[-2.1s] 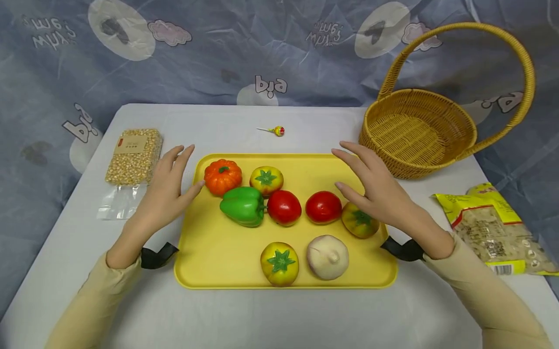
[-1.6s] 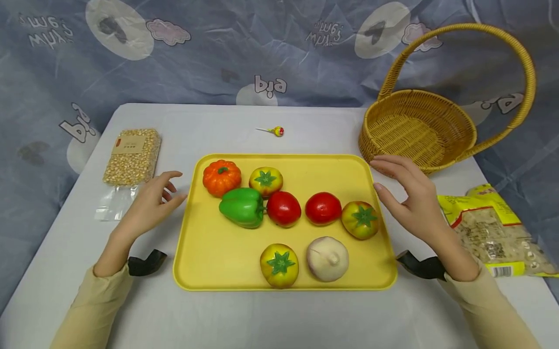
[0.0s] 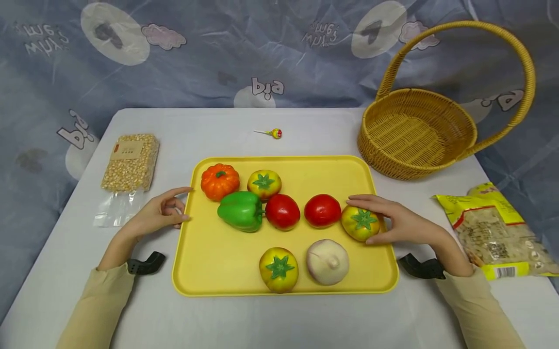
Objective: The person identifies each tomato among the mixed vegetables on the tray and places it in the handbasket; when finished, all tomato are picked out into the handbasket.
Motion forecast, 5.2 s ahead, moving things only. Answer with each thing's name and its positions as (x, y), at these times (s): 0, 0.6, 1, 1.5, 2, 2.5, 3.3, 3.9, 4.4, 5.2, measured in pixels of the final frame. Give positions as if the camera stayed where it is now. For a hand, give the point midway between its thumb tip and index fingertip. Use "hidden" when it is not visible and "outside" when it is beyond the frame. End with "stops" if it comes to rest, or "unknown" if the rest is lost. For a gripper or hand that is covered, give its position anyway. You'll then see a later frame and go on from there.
yellow tomato with green leaves: (360, 222) (368, 212) (375, 181) (382, 148) (393, 125) (397, 129) (396, 126) stops
right hand: (363, 223) (372, 215) (381, 182) (388, 147) (398, 122) (401, 122) (407, 117) (412, 116) (416, 114) (408, 127)

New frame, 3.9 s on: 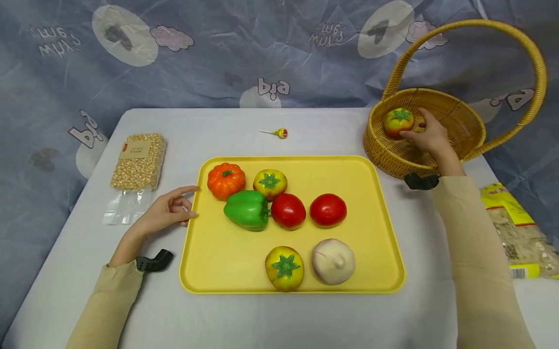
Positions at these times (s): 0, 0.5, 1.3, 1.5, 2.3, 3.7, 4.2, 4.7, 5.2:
red tomato: (328, 210) (328, 210) (328, 210) (328, 210) (328, 210) (328, 210) (329, 213) (330, 212) (336, 202)
right hand: (419, 116) (424, 114) (415, 127) (410, 133) (371, 164) (331, 212) (333, 216) (334, 216) (341, 207)

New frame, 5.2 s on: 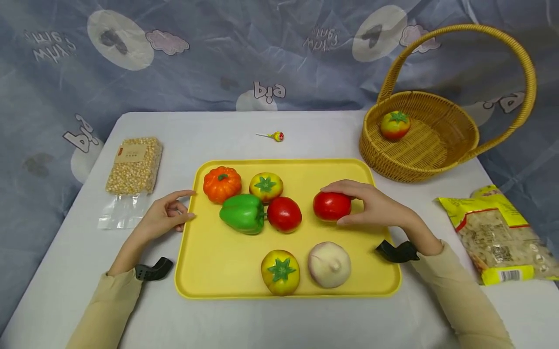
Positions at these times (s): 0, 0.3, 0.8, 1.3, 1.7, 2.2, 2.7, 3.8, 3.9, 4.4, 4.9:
red tomato: (332, 205) (351, 190) (376, 154) (391, 131) (394, 128) (389, 138) (391, 133) stops
right hand: (337, 209) (357, 194) (384, 158) (399, 130) (398, 125) (393, 133) (396, 127) (409, 122) (410, 120) (404, 120) (373, 135)

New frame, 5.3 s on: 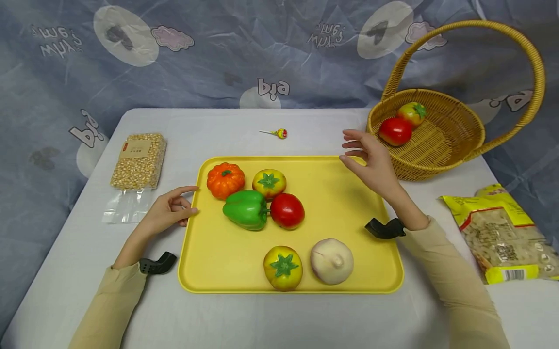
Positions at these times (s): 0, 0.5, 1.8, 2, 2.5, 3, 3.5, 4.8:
yellow tomato with green leaves: (269, 183) (269, 183) (269, 183) (269, 183) (271, 181) (284, 174) (305, 165) (392, 129)
right hand: (348, 145) (315, 158) (273, 182) (272, 183) (275, 180) (288, 173) (310, 162) (403, 125)

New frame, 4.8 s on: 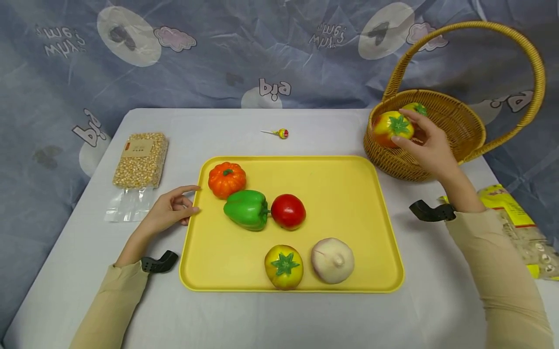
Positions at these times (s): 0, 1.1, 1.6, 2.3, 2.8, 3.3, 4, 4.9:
right hand: (403, 125) (397, 128) (402, 124) (410, 123) (416, 118) (397, 125) (337, 162) (294, 205)

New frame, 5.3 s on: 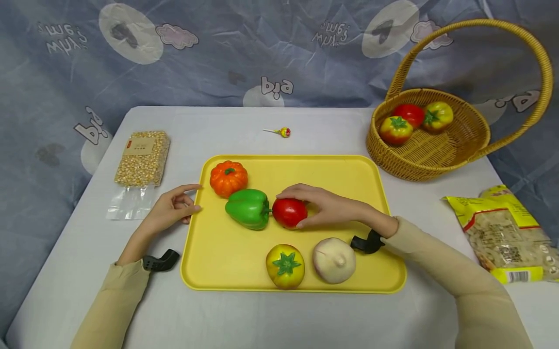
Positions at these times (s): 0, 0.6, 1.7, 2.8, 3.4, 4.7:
red tomato: (289, 211) (295, 208) (351, 159) (427, 124) (432, 130) (428, 136)
right hand: (293, 215) (298, 212) (359, 161) (432, 120) (440, 122) (438, 126)

